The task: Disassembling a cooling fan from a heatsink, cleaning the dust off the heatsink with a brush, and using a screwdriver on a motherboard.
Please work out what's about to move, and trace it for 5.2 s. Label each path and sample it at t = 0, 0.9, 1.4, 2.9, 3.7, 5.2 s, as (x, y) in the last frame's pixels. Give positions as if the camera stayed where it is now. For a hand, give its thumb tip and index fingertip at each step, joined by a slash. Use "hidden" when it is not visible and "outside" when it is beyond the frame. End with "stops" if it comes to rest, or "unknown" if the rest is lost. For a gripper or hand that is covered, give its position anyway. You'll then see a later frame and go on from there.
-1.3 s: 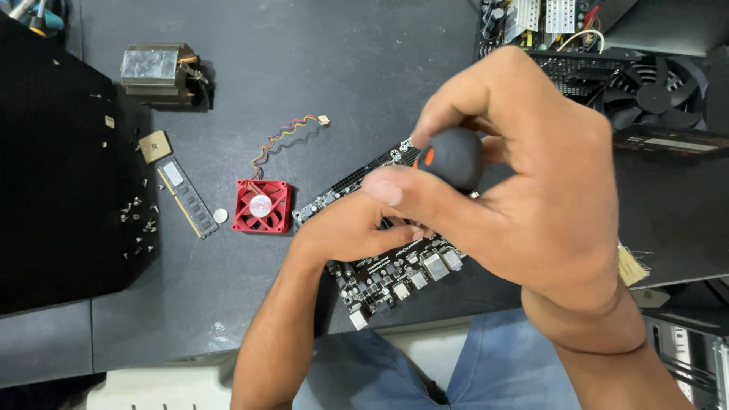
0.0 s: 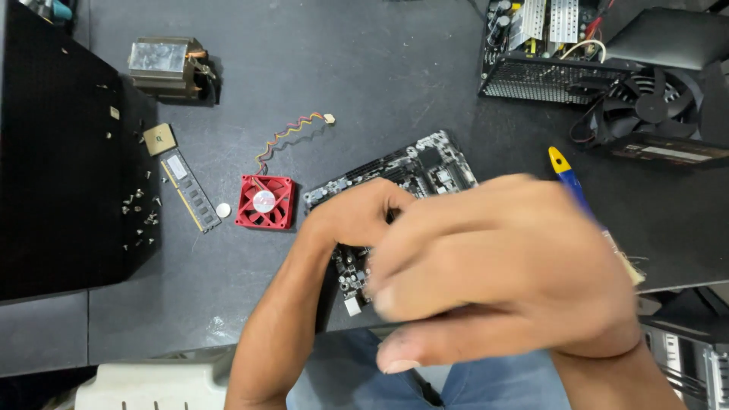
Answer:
orange and black screwdriver: hidden (479, 173) (452, 190) (489, 120) (532, 75) (321, 198)
black motherboard: (399, 222) (402, 221) (402, 224) (414, 215) (411, 216) (410, 222)
left hand: (410, 236)/(423, 241) (441, 221)/(426, 210) (426, 233)/(414, 227) (403, 200)/(417, 185) (368, 176)/(375, 167) (334, 223)/(334, 224)
right hand: (390, 353)/(405, 308) (398, 228)/(417, 176) (410, 207)/(436, 172) (565, 135)/(562, 129) (644, 35)/(568, 20) (297, 210)/(292, 152)

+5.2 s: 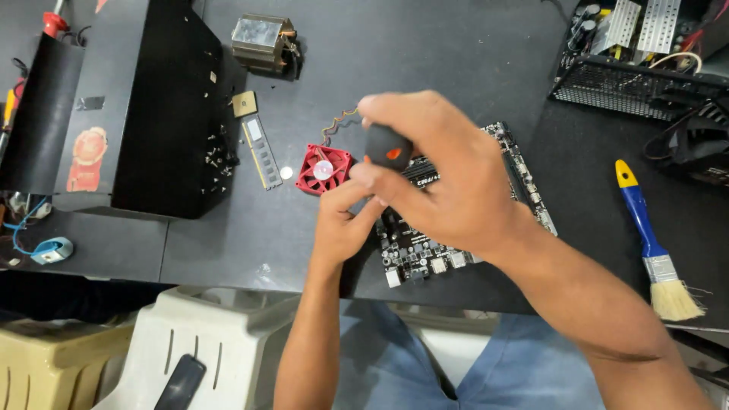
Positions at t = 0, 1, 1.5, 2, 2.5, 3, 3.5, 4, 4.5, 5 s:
orange and black screwdriver: (387, 149) (385, 158) (403, 157) (378, 130) (341, 152) (342, 189) (346, 166) (366, 143) (367, 140) (348, 144)
black motherboard: (458, 207) (461, 203) (458, 204) (451, 211) (444, 215) (445, 215) (438, 218) (443, 211) stops
left hand: (386, 195)/(385, 197) (380, 195)/(399, 190) (391, 202)/(398, 197) (402, 216)/(403, 176) (395, 218)/(402, 171) (396, 218)/(401, 172) (394, 211)/(398, 181) (374, 195)/(381, 188) (385, 192)/(382, 158) (377, 185)/(369, 184)
right hand: (365, 157)/(372, 104) (348, 167)/(368, 126) (347, 170)/(395, 126) (327, 112)/(371, 103) (331, 124)/(301, 115) (330, 169)/(330, 169) (359, 118)/(337, 147) (314, 162)/(334, 120) (305, 158)/(330, 95) (304, 170)/(332, 91)

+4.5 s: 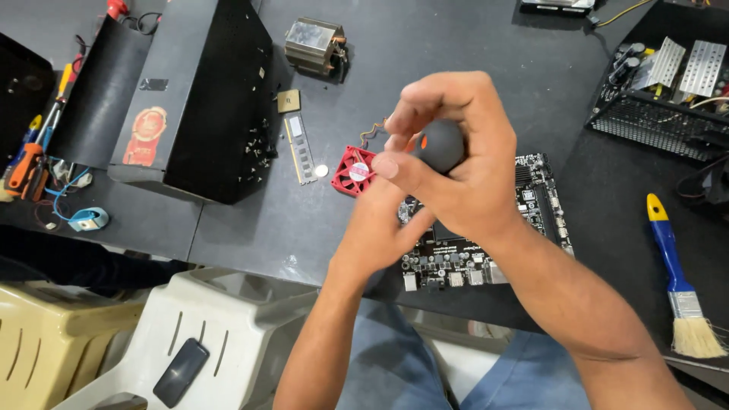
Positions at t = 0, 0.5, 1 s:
orange and black screwdriver: (439, 146) (422, 148) (422, 147)
left hand: (425, 199)/(426, 167) (417, 192)/(408, 190) (431, 200)/(412, 160)
right hand: (378, 156)/(411, 103) (378, 167)/(415, 99) (385, 167)/(425, 96)

